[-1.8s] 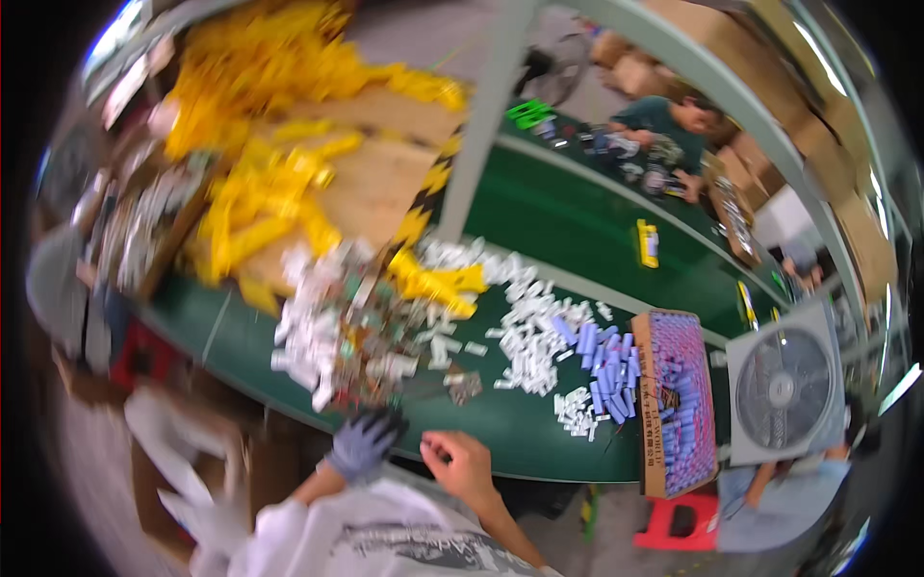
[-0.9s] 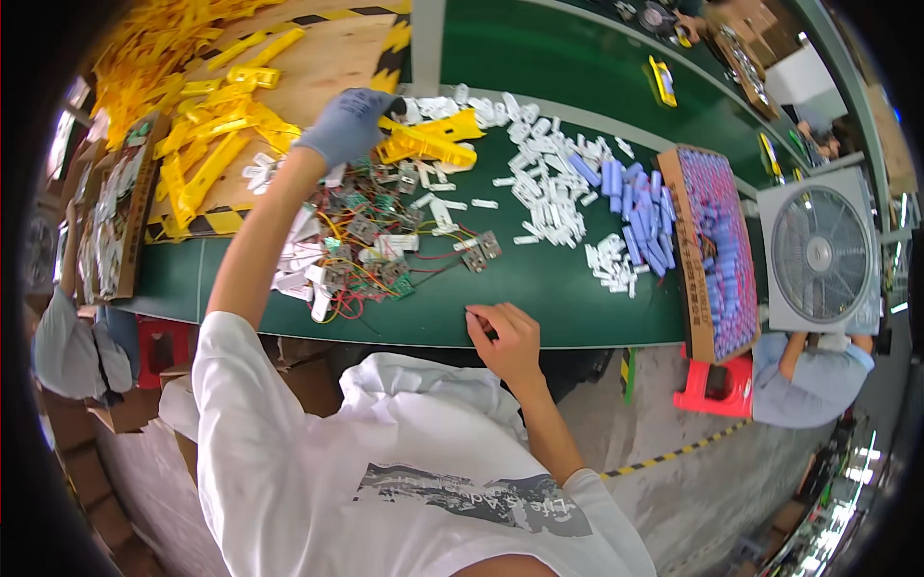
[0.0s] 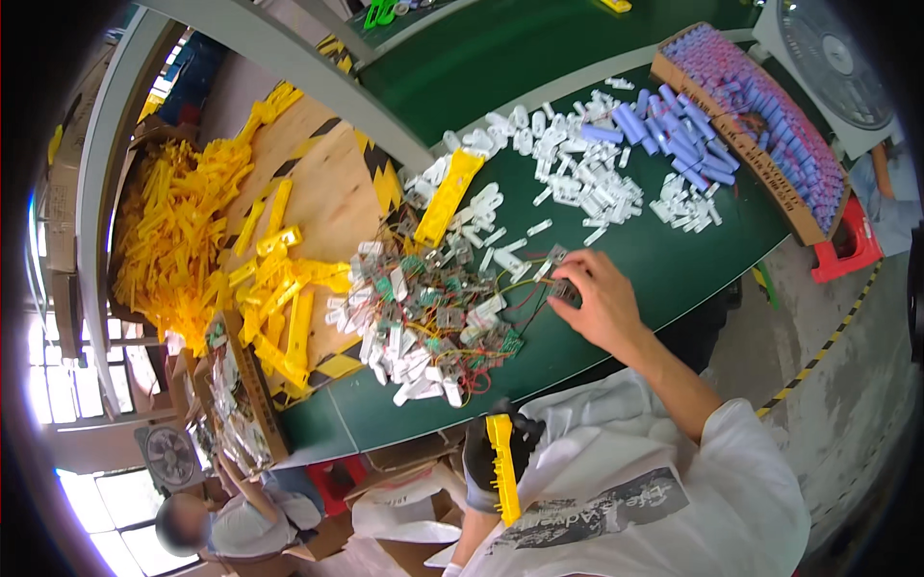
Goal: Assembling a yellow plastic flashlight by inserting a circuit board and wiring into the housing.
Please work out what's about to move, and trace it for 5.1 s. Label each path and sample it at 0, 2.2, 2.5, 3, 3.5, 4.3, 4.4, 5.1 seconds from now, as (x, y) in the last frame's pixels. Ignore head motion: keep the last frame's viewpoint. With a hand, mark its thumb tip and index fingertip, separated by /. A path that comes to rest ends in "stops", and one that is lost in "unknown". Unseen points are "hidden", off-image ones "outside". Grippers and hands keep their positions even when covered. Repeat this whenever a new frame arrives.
yellow flashlight housing half: (504, 466) (494, 329) (563, 386) (483, 322) (493, 321) (350, 259) (316, 266) (190, 327)
green circuit board with wires: (564, 291) (600, 367) hidden hidden hidden (583, 380) (579, 367) (375, 326)
left hand: (473, 425)/(496, 405) (505, 336)/(472, 311) (585, 383)/(586, 352) (440, 287)/(480, 269) (507, 326)/(498, 279) (413, 278)/(361, 248) (366, 280)/(318, 256) (226, 305)/(192, 307)
right hand: (559, 299)/(563, 277) (608, 371)/(597, 366) (545, 359)/(540, 343) (549, 373)/(546, 309) (551, 392)/(540, 339) (568, 382)/(571, 343) (564, 373)/(567, 337) (398, 280)/(382, 256)

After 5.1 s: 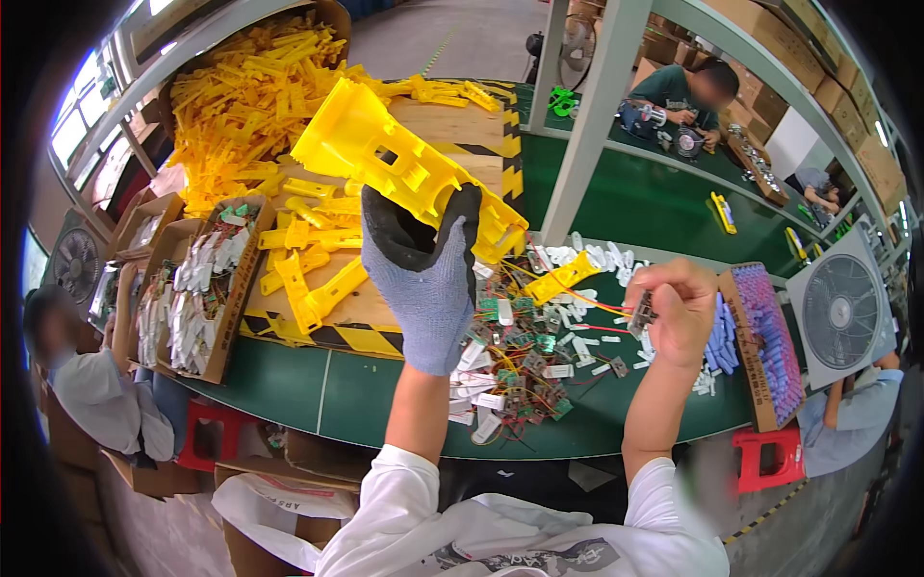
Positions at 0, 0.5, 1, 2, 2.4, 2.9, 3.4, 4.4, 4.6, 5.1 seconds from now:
yellow flashlight housing half: (407, 169) (538, 207) (621, 270) (597, 254) (602, 257) (601, 259) (590, 251) stops
green circuit board with wires: (641, 313) (679, 311) (654, 251) (618, 240) (623, 232) (614, 229) (601, 224) (591, 226) stops
left hand: (475, 196)/(408, 157) (563, 248)/(528, 173) (612, 254)/(615, 229) (599, 244)/(599, 222) (588, 256)/(590, 220) (589, 239)/(591, 226) (585, 235)/(587, 219) (595, 227)/(592, 224) (595, 233)/(588, 219) (591, 228)/(591, 213)
right hand: (655, 298)/(640, 279) (668, 331)/(663, 288) (664, 255)/(662, 274) (649, 254)/(636, 264) (655, 246)/(645, 257) (645, 240)/(631, 250) (629, 240)/(610, 241) (608, 246)/(612, 240) (608, 251)/(611, 246) (614, 246)/(609, 232)

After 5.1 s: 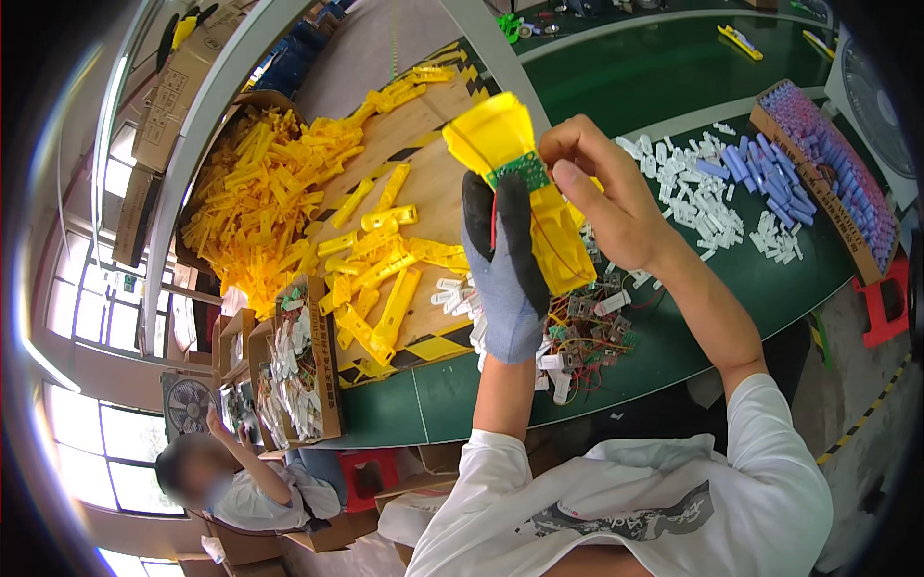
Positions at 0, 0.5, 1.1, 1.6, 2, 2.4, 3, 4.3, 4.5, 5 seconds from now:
yellow flashlight housing half: (531, 196) (594, 255) (672, 310) (685, 343) (682, 338) (662, 338) (689, 345) (693, 358) stops
green circuit board with wires: (518, 175) (594, 263) (656, 302) hidden hidden hidden hidden hidden hidden hidden
left hand: (509, 180)/(513, 158) (585, 247)/(574, 201) (663, 346)/(685, 305) (671, 354)/(673, 342) (654, 348)/(659, 341) (641, 348)/(637, 320) (665, 356)/(670, 330) (674, 376)/(678, 352) stops
right hand: (546, 182)/(545, 164) (631, 299)/(613, 228) (688, 341)/(692, 301) (696, 362)/(692, 331) (701, 356)/(699, 322) (782, 246)/(786, 247) (796, 250)/(797, 252) (731, 361)/(735, 357) (737, 358)/(738, 356) (723, 375)/(727, 362)

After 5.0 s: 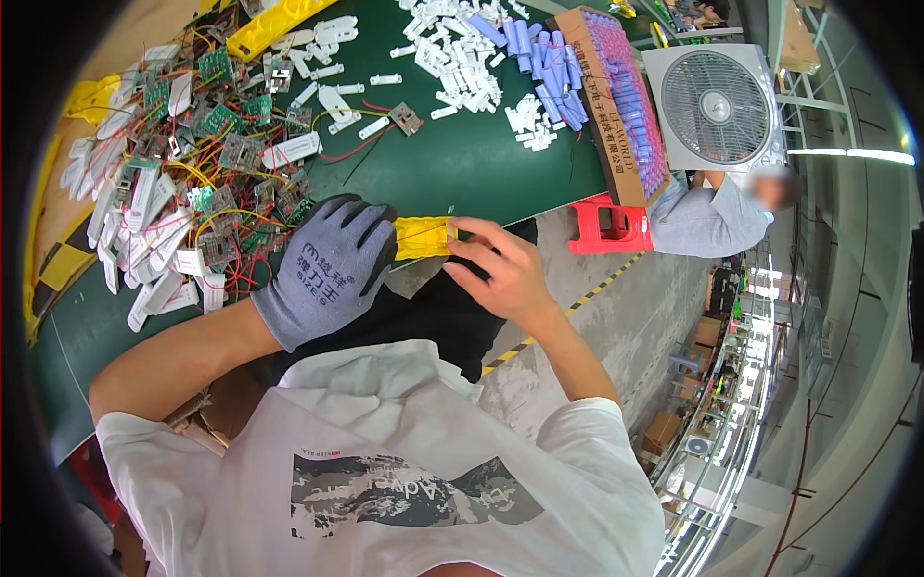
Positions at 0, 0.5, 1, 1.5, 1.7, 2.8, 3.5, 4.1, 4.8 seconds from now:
yellow flashlight housing half: (410, 238) (418, 235) (416, 234) (407, 233) (406, 234) (404, 235) (404, 247) (342, 238) (325, 241)
green circuit board with wires: hidden hidden hidden hidden (372, 254) hidden (380, 231) (335, 214) (317, 226)
small white plastic clip: (450, 235) (457, 235) (456, 235) (459, 237) (459, 238) (449, 237) (456, 267) hidden hidden
purple cylindrical battery: hidden (551, 78) (491, 211) (418, 244) (413, 242) (407, 235) (415, 255) hidden hidden
left hand: (381, 257)/(392, 224) (391, 250)/(397, 222) (390, 250)/(396, 220) (374, 257)/(390, 221) (373, 267)/(390, 225) (361, 257)/(389, 218) (366, 273)/(392, 223) (346, 233)/(292, 172) (324, 235)/(287, 183)
right hand: (452, 263)/(459, 248) (540, 83)/(554, 75) (458, 214)/(493, 198) (421, 266)/(422, 243) (404, 292)/(414, 244) (513, 262)/(490, 250) (422, 262)/(425, 240) (380, 350)/(379, 288) (335, 91)/(343, 90)

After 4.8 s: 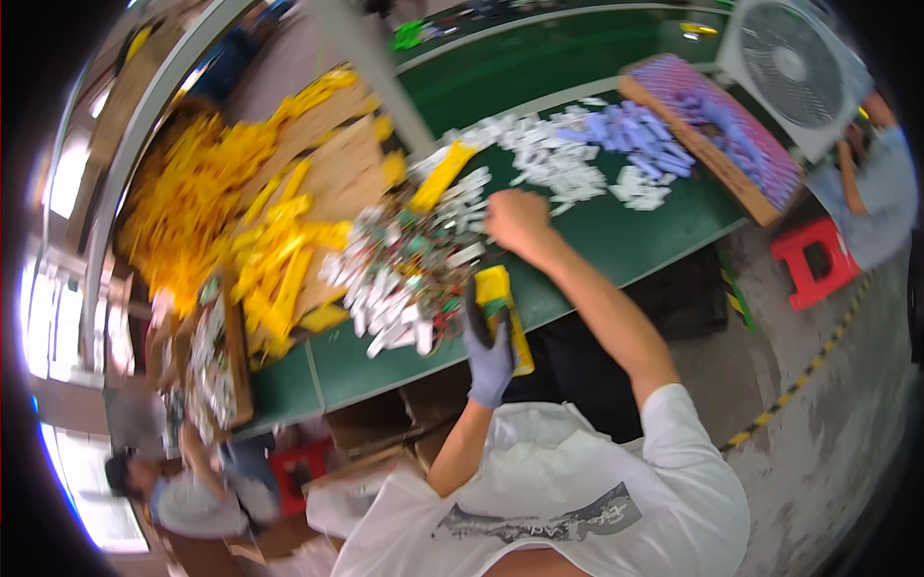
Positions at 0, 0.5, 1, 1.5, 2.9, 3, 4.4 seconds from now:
yellow flashlight housing half: (502, 317) (500, 309) (525, 290) (516, 297) (517, 298) (516, 299) (507, 290)
green circuit board with wires: (495, 307) (491, 295) (521, 280) (514, 284) (515, 283) (515, 284) hidden
white plastic switch slider: hidden hidden (576, 250) (546, 287) hidden hidden hidden
left hand: (501, 313)/(470, 282) (488, 294)/(467, 269) (516, 285)/(511, 249) (512, 291)/(508, 267) (508, 292)/(510, 275) (508, 292)/(510, 276) (501, 287)/(500, 268)
right hand: (493, 221)/(500, 218) (473, 229)/(479, 225) (564, 245)/(562, 252) (531, 294)/(536, 303) (527, 299)/(528, 271) (528, 299)/(528, 271) (524, 289)/(518, 270)

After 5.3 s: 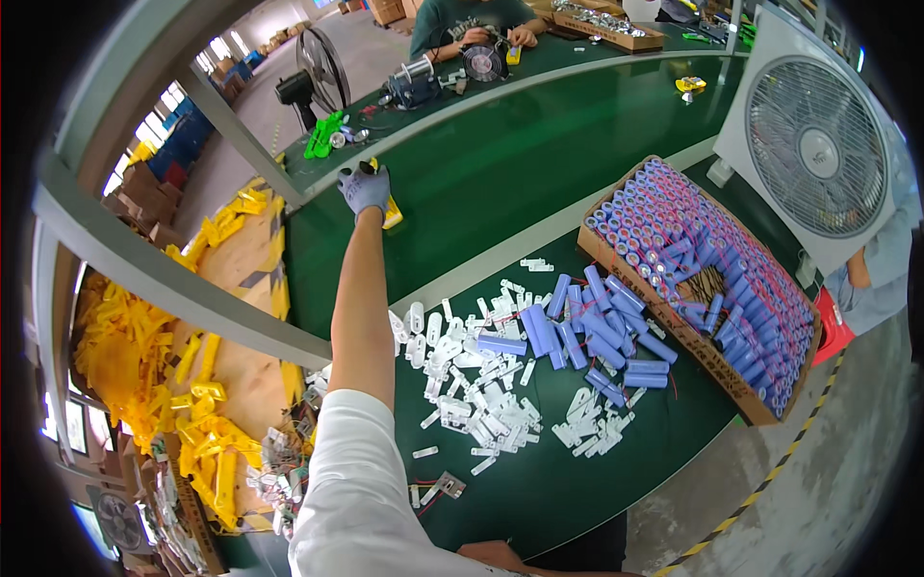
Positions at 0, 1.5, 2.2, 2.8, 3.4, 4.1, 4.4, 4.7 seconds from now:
yellow flashlight housing half: hidden (326, 377) (203, 476) (170, 432) (256, 393) (223, 396) (167, 395) (161, 400)
green circuit board with wires: (450, 485) (450, 485) (457, 460) hidden hidden (240, 473) (213, 504) (203, 462)
left hand: (384, 167)/(366, 164) (324, 414)/(271, 370) (202, 515)/(228, 477) (203, 491)/(187, 428) (276, 473)/(294, 451) (264, 456)/(256, 419) (207, 440)/(201, 407) (205, 451)/(190, 418)
right hand: (453, 563)/(443, 556) (443, 521)/(450, 515) (452, 454)/(450, 435) (204, 500)/(165, 473) (205, 512)/(179, 485) (242, 457)/(221, 404) (221, 493)/(199, 439) (224, 458)/(206, 413)

